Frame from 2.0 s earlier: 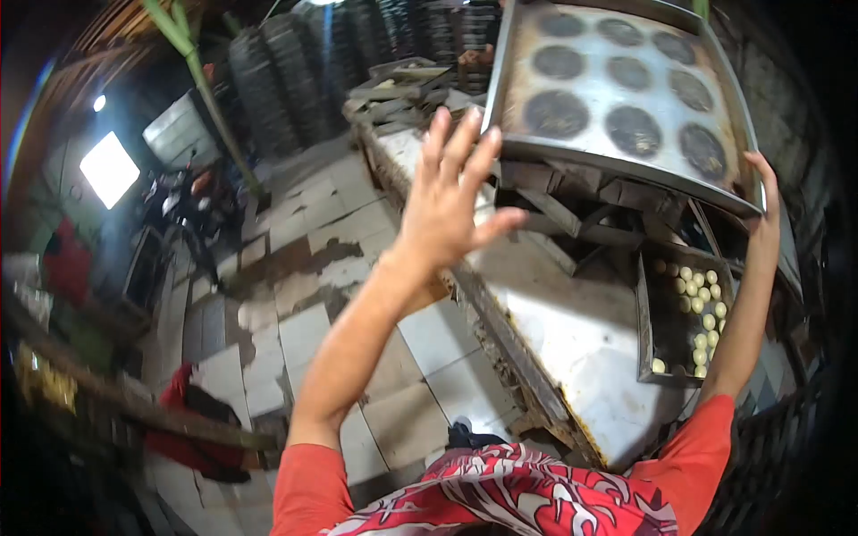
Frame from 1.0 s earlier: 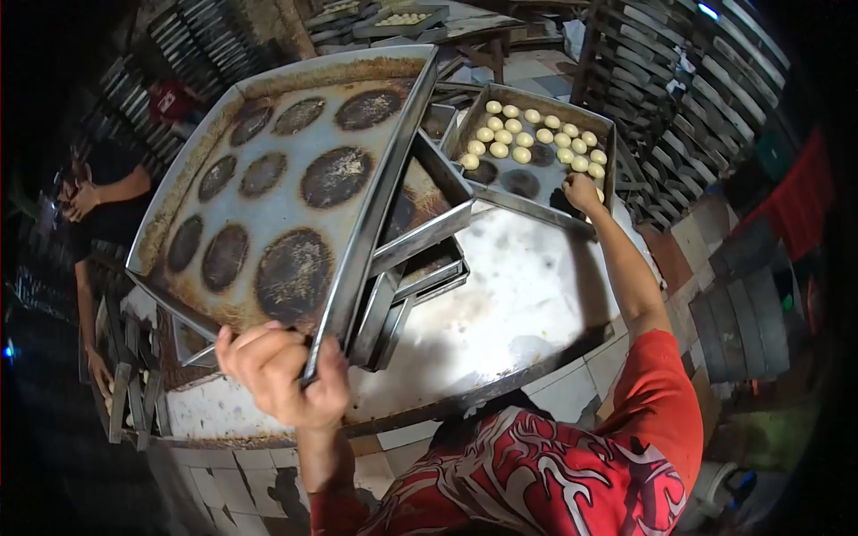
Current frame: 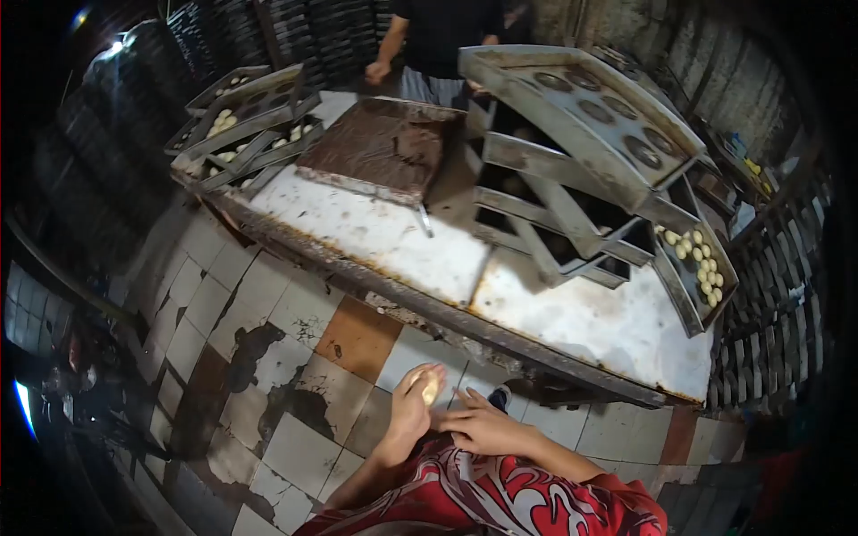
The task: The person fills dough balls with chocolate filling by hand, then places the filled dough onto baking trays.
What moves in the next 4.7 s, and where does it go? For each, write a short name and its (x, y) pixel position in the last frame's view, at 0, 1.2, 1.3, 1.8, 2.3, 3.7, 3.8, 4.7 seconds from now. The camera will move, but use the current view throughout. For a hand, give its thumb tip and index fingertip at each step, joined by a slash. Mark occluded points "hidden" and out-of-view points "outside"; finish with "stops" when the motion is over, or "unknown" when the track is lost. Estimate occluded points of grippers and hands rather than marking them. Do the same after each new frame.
metal spoon: (424, 218) (411, 158) (409, 149) (376, 174) (417, 198) (417, 219) stops
pale dough ball: (430, 390) (305, 149) (297, 139) (338, 122) (335, 169) hidden hidden (619, 147)
left hand: (431, 371)/(438, 362) (323, 190)/(337, 191) (312, 176)/(329, 178) (331, 141)/(350, 137) (342, 189)/(348, 179) (549, 332)/(551, 319) (529, 331)/(528, 319) (544, 301)/(556, 298)
right hand: (456, 422)/(444, 411) (400, 158)/(404, 160) (398, 145)/(403, 144) (367, 160)/(367, 156) (409, 196)/(410, 186) (590, 351)/(593, 344) (614, 315)/(616, 318) (676, 95)/(680, 102)

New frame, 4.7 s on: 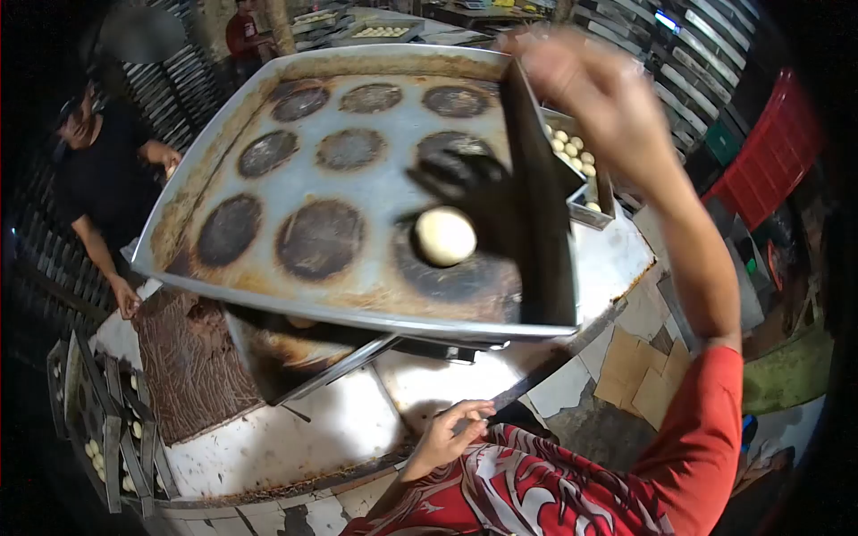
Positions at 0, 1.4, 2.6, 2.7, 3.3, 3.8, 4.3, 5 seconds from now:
metal spoon: (295, 413) (295, 413) (204, 421) (208, 413) (294, 397) stops
pale dough ball: hidden outside (208, 421) (199, 413) (291, 471) (371, 498) (539, 333) (622, 231)
left hand: (484, 421)/(490, 401) outside (175, 437)/(181, 420) (163, 429)/(169, 411) (265, 494)/(246, 457) (361, 516)/(354, 499) (553, 341)/(547, 326) (515, 374)/(509, 362)
right hand: (521, 64)/(514, 61) (366, 516)/(363, 519) (183, 410)/(194, 419) (196, 421)/(203, 421) (258, 462)/(257, 461) (364, 519)/(354, 514) (571, 353)/(563, 345) (523, 295)/(528, 298)

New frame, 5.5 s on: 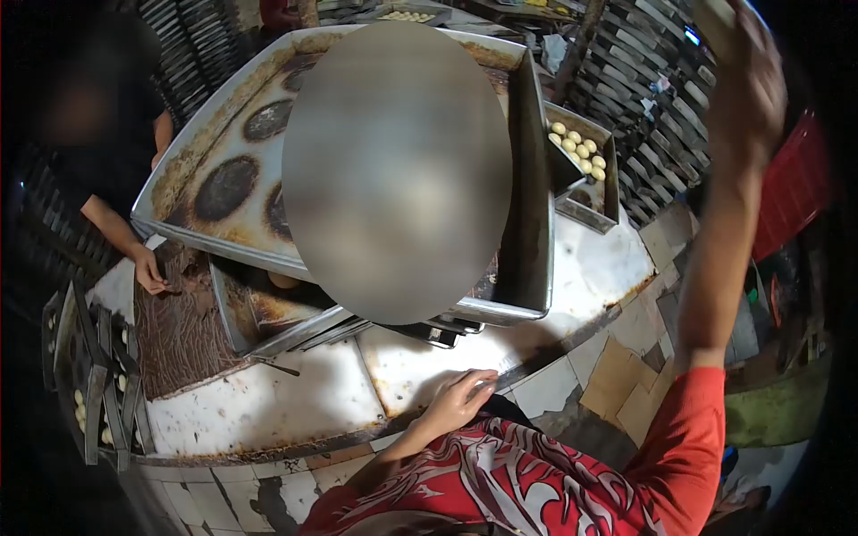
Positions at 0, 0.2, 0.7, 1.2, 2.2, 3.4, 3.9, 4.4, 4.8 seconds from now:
metal spoon: (279, 367) (279, 367) (279, 367) (279, 367) (279, 367) (214, 369) (260, 350) (277, 366) (277, 366)
pale dough ball: (717, 13) (448, 125) stops
pale dough ball: hidden hidden hidden hidden (299, 426) (192, 384) (226, 459) (377, 475) (498, 388)
left hand: (489, 389)/(492, 375) (507, 381)/(510, 362) (525, 328)/(523, 319) (493, 371)/(495, 358) (299, 439)/(288, 422) (160, 409)/(168, 385) (210, 489)/(197, 462) (361, 494)/(354, 470) (518, 404)/(514, 381)
right hand: (686, 37)/(679, 12) (501, 35)/(506, 42) (535, 150)/(539, 150) (518, 380)/(512, 374) (231, 392)/(237, 392) (200, 382)/(188, 378) (274, 380)/(261, 371) (381, 511)/(374, 501) (528, 393)/(519, 389)

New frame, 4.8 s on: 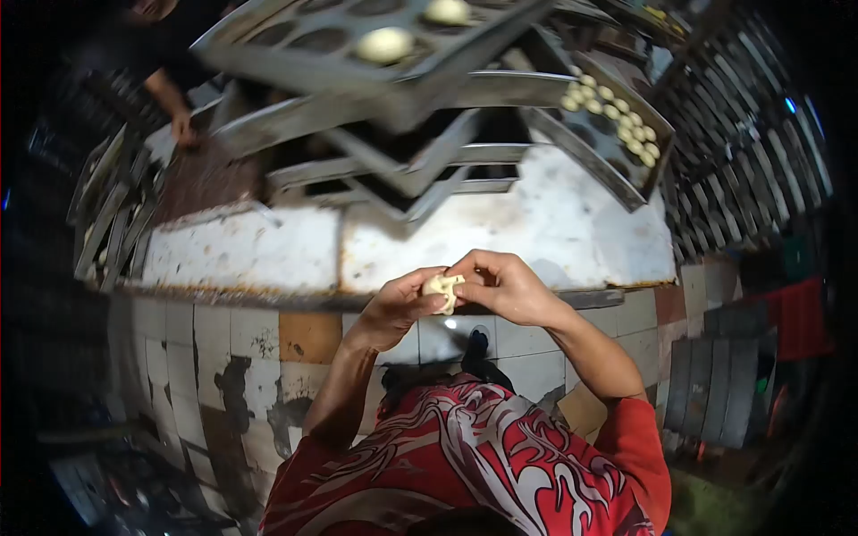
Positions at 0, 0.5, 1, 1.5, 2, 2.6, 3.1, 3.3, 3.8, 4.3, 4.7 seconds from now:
metal spoon: (267, 214) (267, 214) (267, 214) (267, 214) (267, 214) (267, 214) (267, 214) (267, 214) (254, 193) (231, 122) (195, 174)
pale dough ball: (444, 291) (527, 231) (527, 258) (527, 287) outside stops
pale dough ball: hidden hidden hidden hidden hidden hidden (393, 328) (311, 375) (228, 303) (176, 236) (184, 192)
left hand: (443, 297)/(455, 278) (553, 228)/(542, 214) (472, 235)/(465, 217) (430, 268)/(436, 247) (465, 262)/(473, 242) (518, 256)/(516, 246) (378, 340)/(407, 315) (324, 369)/(314, 347) (240, 306)/(237, 292) (193, 243)/(202, 233) (164, 196)/(175, 186)
right hand: (461, 292)/(452, 282) (579, 235)/(579, 225) (532, 251)/(534, 247) (515, 261)/(515, 258) outside (624, 132)/(623, 125) (436, 349)/(435, 339) (344, 349)/(335, 340) (250, 209)/(255, 201) (226, 133)/(225, 126) (180, 181)/(181, 180)

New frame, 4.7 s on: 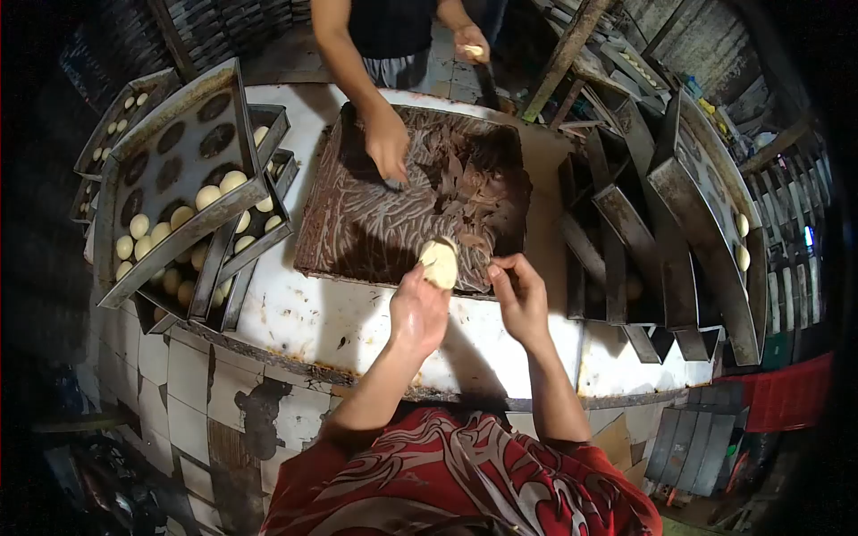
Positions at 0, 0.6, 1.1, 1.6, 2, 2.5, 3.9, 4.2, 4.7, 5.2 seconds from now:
metal spoon: (483, 252) (517, 286) (522, 309) stops
pale dough ball: (438, 264) (487, 345) (562, 454) (657, 415) (699, 361) hidden (722, 249) stops
pale dough ball: hidden hidden hidden hidden hidden hidden hidden (735, 278) (613, 461) (512, 408)
left hand: (416, 265)/(435, 252) (501, 368)/(457, 321) (539, 443)/(541, 419) (640, 402)/(638, 395) (677, 362)/(682, 348) (644, 386)/(646, 377) (674, 380)/(671, 373) (676, 387)/(671, 379) (616, 460)/(612, 443) (526, 406)/(516, 394)
right hand: (490, 269)/(490, 268) (532, 314)/(530, 299) (565, 454)/(566, 448) (651, 422)/(653, 415) (689, 350)/(686, 347) (672, 336)/(670, 341) (706, 284)/(706, 276) (732, 282)/(732, 281) (647, 440)/(636, 442) (526, 328)/(524, 323)

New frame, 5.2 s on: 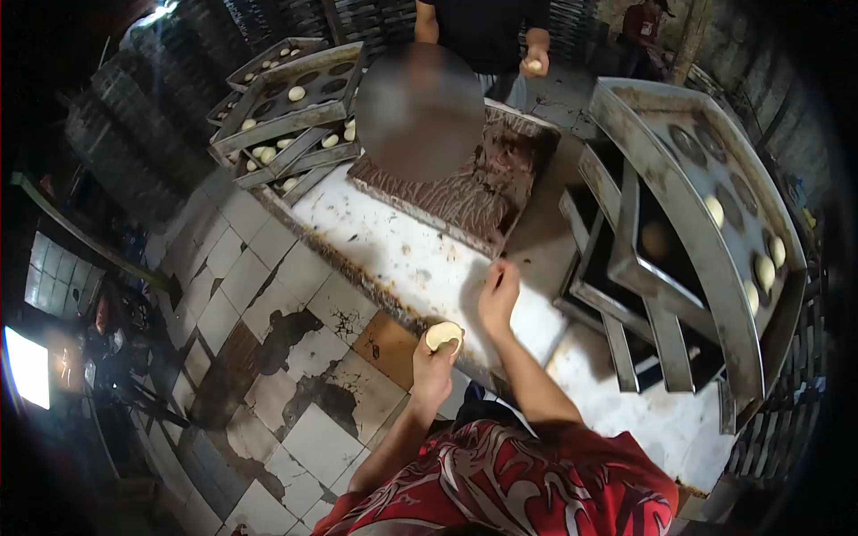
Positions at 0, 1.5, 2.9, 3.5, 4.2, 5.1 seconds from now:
pale dough ball: (444, 338) (462, 320) hidden (729, 474) (734, 200) (734, 200)
left hand: (457, 344)/(454, 327) (461, 314)/(461, 281) (622, 434)/(626, 413) (605, 433)/(616, 413) (650, 433)/(658, 420) (573, 452)/(579, 443)
right hand: (489, 269)/(489, 266) (492, 284)/(487, 285) (668, 432)/(670, 431) (739, 471)/(736, 449) (792, 319)/(790, 321) (574, 504)/(573, 494)

